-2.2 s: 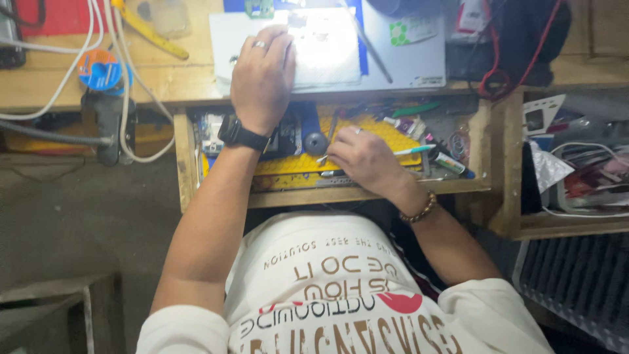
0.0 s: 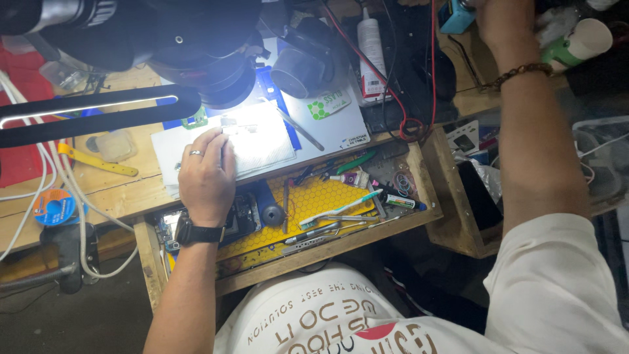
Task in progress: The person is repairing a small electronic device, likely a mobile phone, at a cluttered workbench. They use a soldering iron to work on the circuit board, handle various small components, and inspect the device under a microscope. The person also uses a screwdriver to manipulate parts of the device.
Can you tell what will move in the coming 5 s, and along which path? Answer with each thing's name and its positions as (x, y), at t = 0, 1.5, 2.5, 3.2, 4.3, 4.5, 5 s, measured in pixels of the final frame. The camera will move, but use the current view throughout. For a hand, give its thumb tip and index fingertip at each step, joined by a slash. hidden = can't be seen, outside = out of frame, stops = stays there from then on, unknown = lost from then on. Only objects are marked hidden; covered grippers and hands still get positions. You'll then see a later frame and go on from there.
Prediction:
left hand: (229, 146)/(225, 137) (231, 154)/(225, 144) (232, 157)/(229, 148) (230, 156)/(229, 147) (242, 155)/(241, 143) stops

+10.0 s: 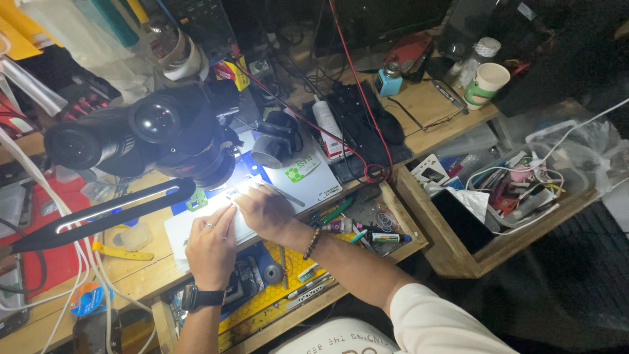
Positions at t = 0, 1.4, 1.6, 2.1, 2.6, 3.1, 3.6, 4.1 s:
blue phone circuit board with metal shields: (231, 195) (232, 195) (231, 195) (230, 195) (225, 200) (221, 205) (216, 214) (218, 208)
left hand: (232, 220)/(233, 206) (233, 220)/(234, 206) (233, 220)/(233, 207) (230, 221)/(232, 209) (224, 218)/(228, 208) (230, 215)/(217, 200) (229, 218)/(212, 210) (228, 218)/(211, 213)
right hand: (239, 204)/(235, 199) (239, 207)/(239, 205) (238, 208)/(242, 208) (238, 208)/(241, 208) (247, 205)/(247, 206) (236, 213)/(236, 212) (239, 212)/(238, 208) (234, 218)/(231, 215)

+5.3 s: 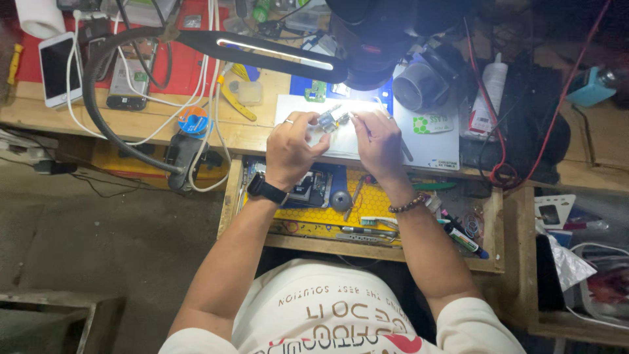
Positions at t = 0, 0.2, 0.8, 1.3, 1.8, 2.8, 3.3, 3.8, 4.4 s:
blue phone circuit board with metal shields: (329, 121) (327, 127) (326, 126) (334, 129) (335, 128) (323, 133) stops
thin white cotton swab: (353, 115) (355, 112) (355, 114) (376, 103) (382, 121) (393, 157) hidden hidden hidden
left hand: (328, 136)/(319, 121) (315, 135)/(315, 124) (328, 141)/(316, 126) (322, 136)/(320, 123) (334, 138)/(327, 121) (327, 135)/(321, 113) (327, 139)/(319, 115) (325, 144)/(321, 120) (319, 140)/(314, 120)
right hand: (353, 117)/(353, 112) (354, 117)/(354, 111) (356, 118)/(353, 115) (344, 128)/(350, 121) (347, 127)/(345, 126) (393, 160)/(395, 147) (394, 196)/(395, 187) (349, 167)/(353, 161) (322, 159)/(331, 132)

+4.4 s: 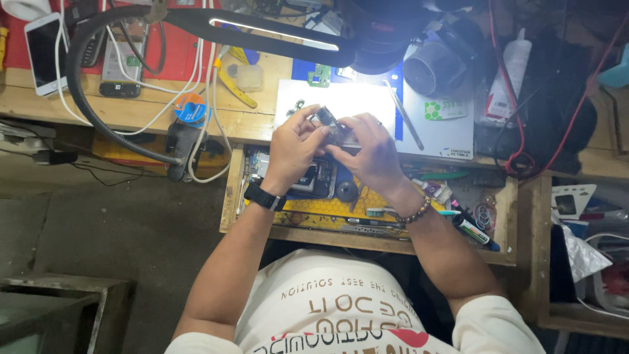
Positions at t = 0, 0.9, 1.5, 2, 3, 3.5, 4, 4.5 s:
blue phone circuit board with metal shields: (331, 124) (291, 97) (288, 98) (287, 103) (297, 95) (302, 92) (312, 100) (316, 100)
green circuit board: (319, 76) (319, 76) (322, 71) (327, 101) (330, 109) stops
left hand: (326, 129)/(321, 107) (285, 90)/(281, 73) (299, 107)/(279, 80) (302, 114)/(279, 76) (331, 66)/(314, 41) (309, 107)/(295, 73) (297, 89)/(303, 76) (325, 111)/(318, 81)
right hand: (329, 149)/(340, 121) (337, 108)/(339, 88) (322, 85)/(329, 55) (328, 117)/(332, 82) (332, 125)/(338, 93) (334, 121)/(344, 82) (333, 124)/(347, 84) (328, 128)/(340, 86)

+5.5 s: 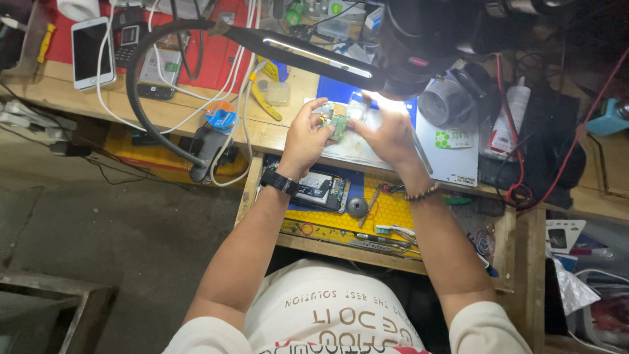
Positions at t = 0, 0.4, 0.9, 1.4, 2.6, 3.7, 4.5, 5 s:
blue phone circuit board with metal shields: (322, 117) (326, 116) (326, 115) (337, 119) (338, 123) hidden hidden hidden
green circuit board: (335, 120) (338, 122) (339, 119) (343, 123) (343, 126) (347, 126) (336, 122) (339, 116)
dark circuit board with silver chips: (360, 104) (362, 120) (363, 121) (356, 126) (363, 131) (375, 131) (347, 126) (349, 129)
left hand: (333, 127)/(327, 100) (334, 130)/(330, 101) (334, 124)/(329, 98) (331, 114)/(343, 110) (336, 124)/(343, 113) (342, 134)/(348, 119) (331, 125)/(341, 117) (335, 128)/(344, 117)
right hand: (353, 123)/(366, 96) (353, 137)/(369, 105) (353, 141)/(379, 104) (348, 146)/(369, 110) (384, 122)/(369, 120) (390, 118)/(376, 122) (354, 148)/(354, 119) (346, 152)/(367, 105)

